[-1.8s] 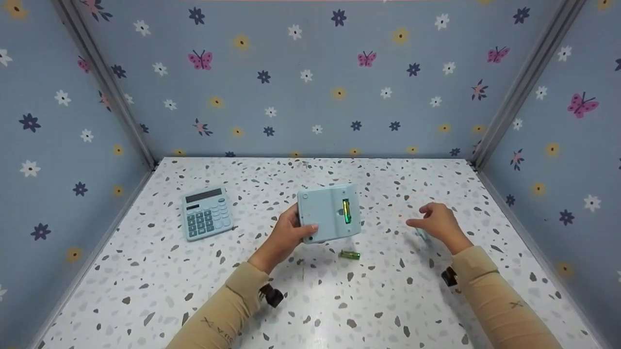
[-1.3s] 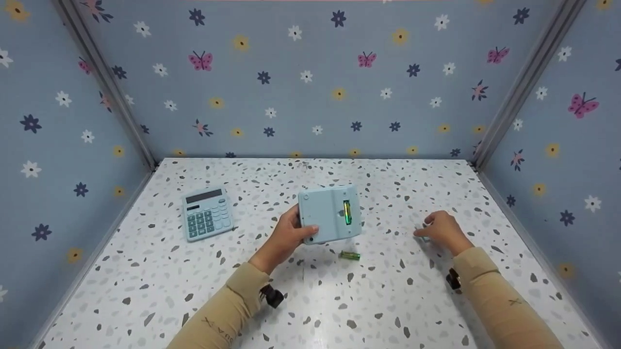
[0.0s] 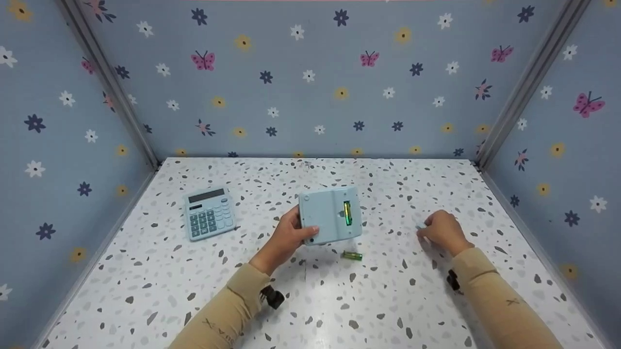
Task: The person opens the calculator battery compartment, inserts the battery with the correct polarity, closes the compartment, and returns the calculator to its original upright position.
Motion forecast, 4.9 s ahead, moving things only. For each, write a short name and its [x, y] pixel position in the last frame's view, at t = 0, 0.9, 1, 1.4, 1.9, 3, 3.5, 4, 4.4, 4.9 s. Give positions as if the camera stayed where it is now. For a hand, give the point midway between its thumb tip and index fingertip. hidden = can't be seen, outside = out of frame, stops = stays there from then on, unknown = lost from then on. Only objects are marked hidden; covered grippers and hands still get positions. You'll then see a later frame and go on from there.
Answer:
small light blue battery cover: [422, 230] [414, 212] [413, 211] [409, 211] [400, 212] [381, 213] [372, 214] [365, 214] [361, 215] [360, 215]
right hand: [415, 225] [405, 209] [404, 209] [400, 207] [392, 206] [373, 209] [364, 210] [356, 210] stops

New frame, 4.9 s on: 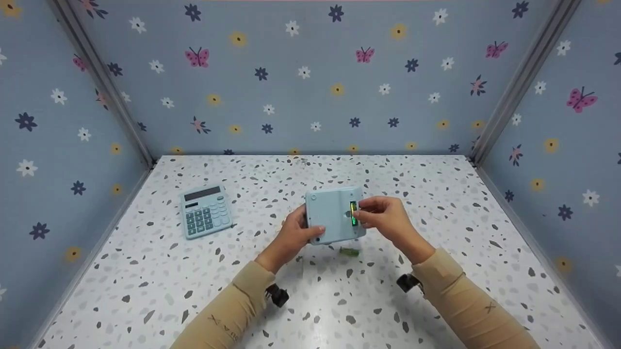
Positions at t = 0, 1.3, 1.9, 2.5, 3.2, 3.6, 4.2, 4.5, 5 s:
left hand: [317, 210] [320, 212] [316, 210] [319, 211] [326, 214] [328, 218] [333, 221] stops

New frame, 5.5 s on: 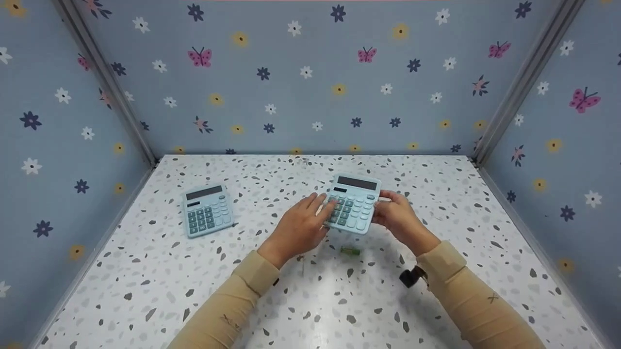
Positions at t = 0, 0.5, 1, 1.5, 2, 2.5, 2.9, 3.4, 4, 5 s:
light blue calculator: [352, 204] [356, 195] [360, 189] [359, 183] [361, 173] [359, 176] [359, 185] [357, 195] [357, 202] [358, 202]
left hand: [325, 208] [324, 199] [324, 188] [329, 187] [332, 179] [334, 183] [333, 191] [332, 200] [334, 208] [330, 204]
right hand: [366, 194] [373, 185] [375, 178] [375, 169] [377, 162] [373, 170] [373, 180] [371, 188] [370, 197] [371, 198]

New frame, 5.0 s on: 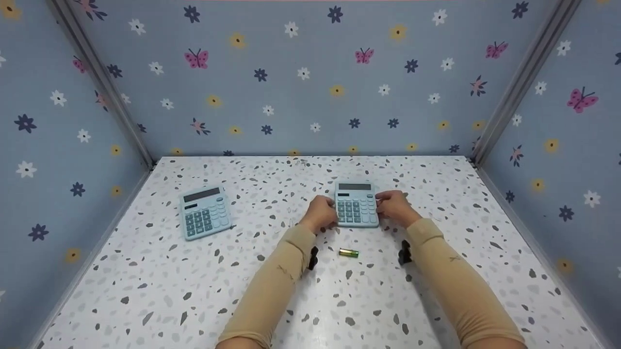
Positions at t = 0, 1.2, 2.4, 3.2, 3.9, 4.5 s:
left hand: [328, 206] [296, 187] [264, 192] [220, 190] [178, 193] [171, 197]
right hand: [370, 199] [362, 177] [348, 190] [335, 201] [328, 213] [323, 222]

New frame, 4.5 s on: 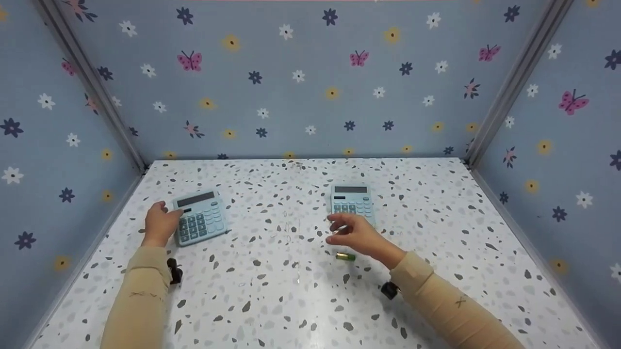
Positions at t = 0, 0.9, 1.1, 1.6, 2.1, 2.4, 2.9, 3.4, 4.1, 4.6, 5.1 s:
light blue calculator: [200, 216] [201, 217] [202, 218] [206, 222] [218, 217] [232, 212] [254, 211] [276, 212] [304, 222] [311, 230] [313, 230]
left hand: [164, 201] [169, 199] [168, 201] [172, 204] [189, 196] [205, 191] [231, 187] [255, 185] [287, 191] [297, 196] [299, 192]
right hand: [320, 225] [312, 231] [312, 230] [309, 225] [308, 211] [310, 203] [310, 193] [311, 188] [312, 191] [312, 201] [316, 201]

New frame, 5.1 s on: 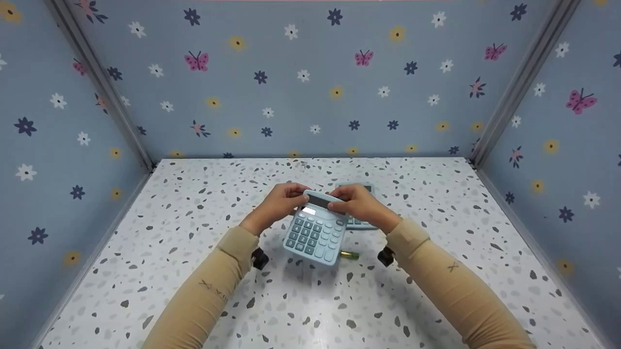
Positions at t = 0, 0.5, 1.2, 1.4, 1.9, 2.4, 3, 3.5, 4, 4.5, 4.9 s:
light blue calculator: [317, 228] [328, 212] [338, 207] [339, 208] [342, 212] [344, 215] [345, 210] [340, 201] [331, 194] stops
left hand: [304, 190] [290, 179] [299, 202] [305, 210] [318, 216] [321, 219] [318, 210] [314, 203] [310, 196] stops
right hand: [320, 199] [335, 187] [347, 186] [348, 188] [349, 192] [348, 195] [349, 188] [358, 173] [356, 173] [351, 181] [350, 185]

